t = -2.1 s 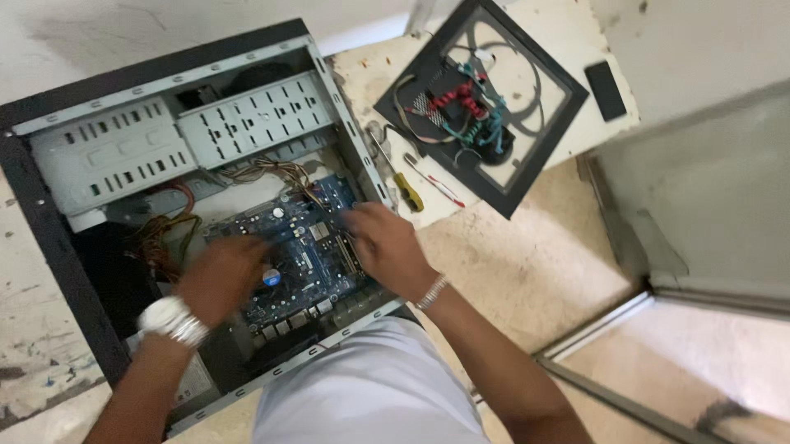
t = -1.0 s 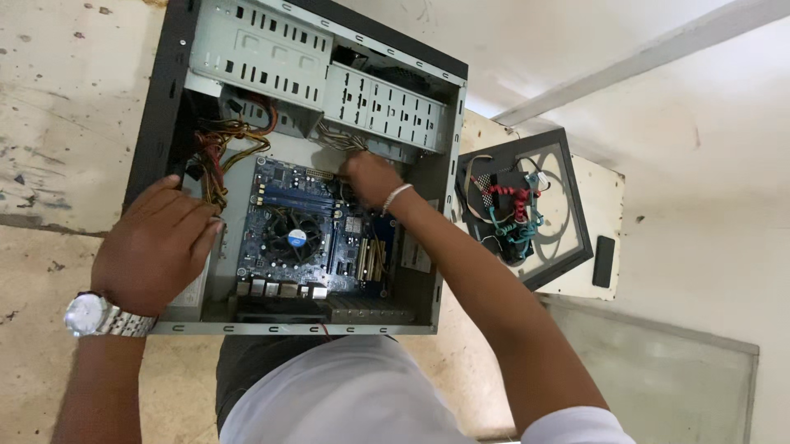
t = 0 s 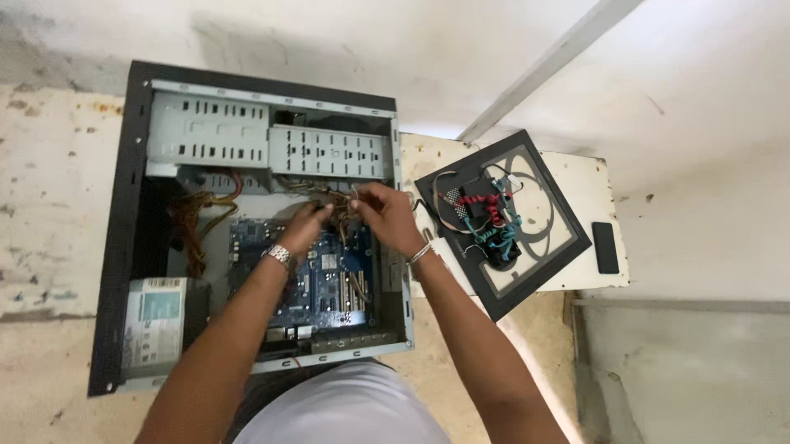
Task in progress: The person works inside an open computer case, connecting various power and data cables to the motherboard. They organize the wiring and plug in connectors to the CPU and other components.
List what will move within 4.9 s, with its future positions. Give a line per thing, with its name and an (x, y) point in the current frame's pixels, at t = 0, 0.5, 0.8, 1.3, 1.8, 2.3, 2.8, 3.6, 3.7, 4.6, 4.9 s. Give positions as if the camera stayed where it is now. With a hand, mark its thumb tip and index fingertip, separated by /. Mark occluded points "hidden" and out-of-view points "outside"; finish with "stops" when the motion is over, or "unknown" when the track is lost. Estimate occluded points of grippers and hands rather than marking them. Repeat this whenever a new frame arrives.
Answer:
bundle of thin multicolored connector wires: (338, 202) (343, 209) (338, 214) (340, 214) (327, 216) (325, 212) (327, 215) (328, 219) (325, 218) (310, 212) (312, 211)
left hand: (339, 206)/(328, 206) (348, 196)/(345, 197) (334, 195)/(341, 205) (341, 210)/(335, 209) (329, 212)/(327, 201) (329, 205)/(326, 207) (313, 202)/(316, 208) (323, 209)/(321, 211) (314, 210)/(313, 210) (305, 217)/(297, 208) (309, 214)/(305, 200)
right hand: (355, 201)/(351, 194) (371, 197)/(370, 198) (366, 219)/(361, 210) (369, 212)/(364, 203) (336, 203)/(343, 206) (336, 195)/(339, 201) (337, 183)/(330, 179) (335, 189)/(338, 198) (330, 191)/(332, 201) (318, 213)/(320, 208) (318, 206)/(325, 210)

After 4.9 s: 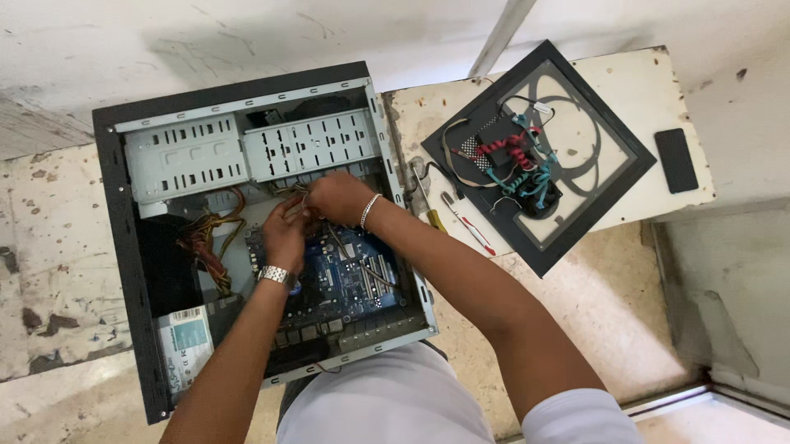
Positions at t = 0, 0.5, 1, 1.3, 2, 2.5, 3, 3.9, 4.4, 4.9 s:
bundle of thin multicolored connector wires: (309, 207) (326, 195) (316, 202) (323, 202) (323, 206) (330, 227) (336, 233) (321, 188) stops
left hand: (307, 210)/(301, 196) (329, 184)/(324, 193) (310, 199)/(310, 203) (323, 197)/(317, 197) (327, 229)/(323, 220) (341, 205)/(337, 207) (333, 223)/(341, 221) (329, 215)/(334, 206) stops
right hand: (313, 201)/(321, 203) (329, 193)/(330, 193) (325, 196)/(335, 201) (326, 186)/(336, 188) (373, 212)/(380, 217) (362, 259)/(351, 251) (354, 265)/(344, 255) (349, 213)/(341, 207) (349, 223)/(342, 220) (347, 214)/(340, 215)

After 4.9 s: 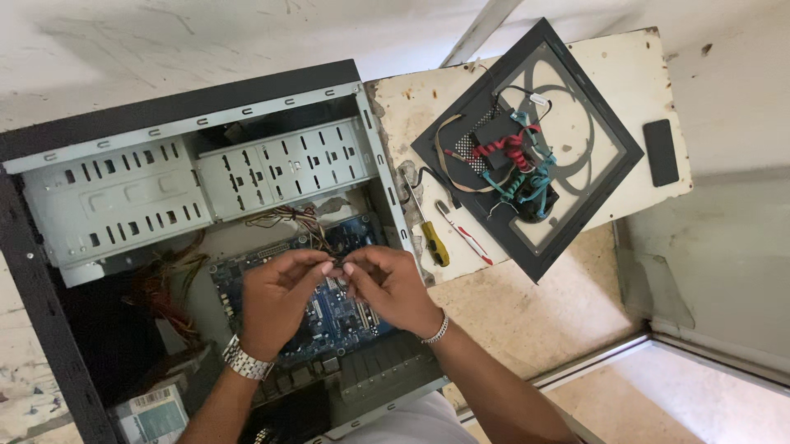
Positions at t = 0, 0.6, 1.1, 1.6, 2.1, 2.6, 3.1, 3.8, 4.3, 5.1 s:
bundle of thin multicolored connector wires: (316, 231) (320, 231) (316, 233) (316, 233) (317, 235) (315, 233) (323, 257) (321, 254) (329, 245) (320, 233)
left hand: (325, 264)/(324, 254) (330, 270)/(331, 256) (323, 269)/(331, 259) (335, 283)/(337, 271) (333, 287)/(336, 279) (336, 286)/(341, 278) (312, 237)/(323, 233) (326, 234)/(329, 228) (330, 240)/(329, 231) (331, 261)/(334, 254)
right hand: (349, 264)/(338, 263) (351, 261)/(342, 263) (346, 262)/(336, 266) (345, 267)/(338, 272) (345, 272)/(345, 289) (349, 269)/(346, 286) (368, 316)/(365, 306) (379, 308)/(380, 301) (386, 305)/(385, 299) (380, 308)/(380, 301)

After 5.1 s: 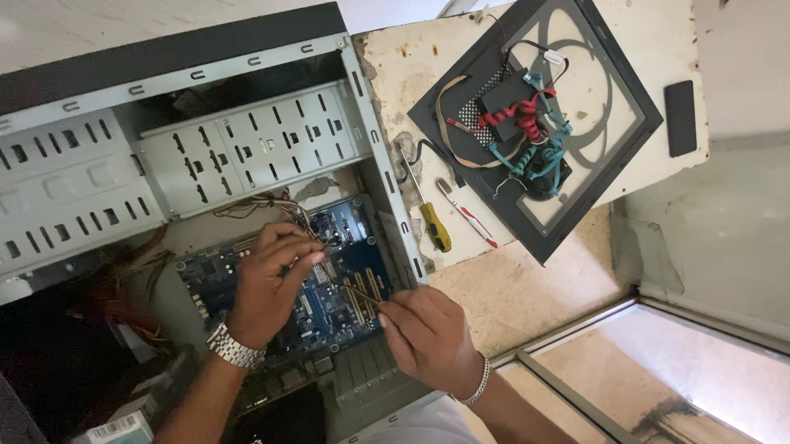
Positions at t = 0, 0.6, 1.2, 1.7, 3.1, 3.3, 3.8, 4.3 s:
bundle of thin multicolored connector wires: (305, 227) (299, 224) (289, 220) (285, 218) stops
left hand: (320, 258)/(324, 248) (318, 274)/(332, 273) (319, 266)/(326, 267) (320, 280)/(324, 278) (320, 281)/(328, 279) stops
right hand: (381, 318)/(381, 309) (343, 279)/(334, 265) (346, 269)/(331, 257) (351, 270)/(336, 261) (349, 274)/(336, 268) stops

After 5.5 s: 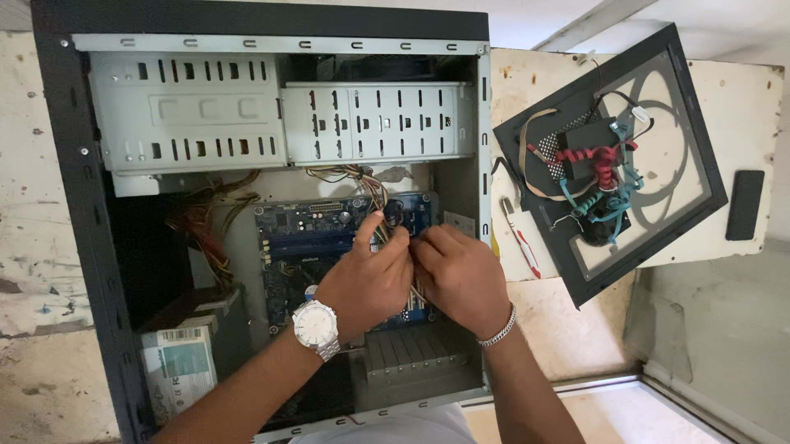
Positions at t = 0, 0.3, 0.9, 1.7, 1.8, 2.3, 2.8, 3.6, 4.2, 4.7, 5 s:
bundle of thin multicolored connector wires: (377, 194) (386, 199) (382, 202) (393, 201) (393, 200) (392, 201) (395, 197) (396, 222) (384, 224) stops
left hand: (395, 258)/(401, 260) (400, 245)/(399, 243) (400, 245)/(395, 244) (411, 247)/(411, 241) (412, 246)/(414, 242) (415, 249)/(413, 242) (414, 244)/(416, 242) (379, 209)/(377, 214) (365, 223)/(382, 207) (371, 214)/(381, 199) (376, 207)/(381, 196)
right hand: (416, 259)/(412, 249) (415, 252)/(407, 242) (416, 252)/(408, 243) (424, 248)/(418, 235) (424, 248)/(419, 236) (422, 247)/(416, 239) (421, 247)/(415, 240) (413, 291)/(418, 289) (397, 289)/(404, 287) stops

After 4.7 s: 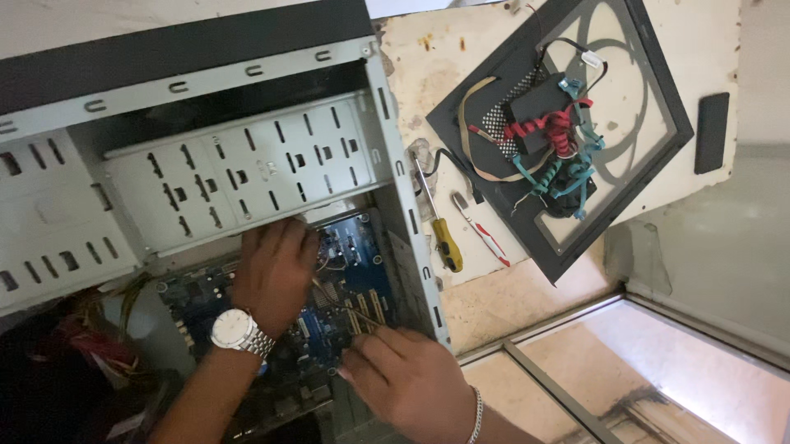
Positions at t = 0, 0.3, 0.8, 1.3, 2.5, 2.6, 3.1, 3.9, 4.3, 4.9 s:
left hand: (302, 253)/(308, 234) (305, 245)/(307, 232) (310, 249)/(314, 227) (303, 247)/(309, 236) (306, 258)/(302, 244) (305, 253)/(304, 243) (303, 256)/(306, 240) (302, 249)/(309, 237) (307, 259)/(307, 239) (319, 229)/(320, 213)
right hand: (337, 368)/(346, 355) (338, 372)/(348, 364) (338, 372)/(347, 366) (340, 374)/(353, 367) (340, 377)/(351, 371) (339, 373)/(349, 367) (339, 373)/(349, 366) (346, 372)/(355, 369) (345, 375)/(372, 382) (348, 375)/(373, 380)

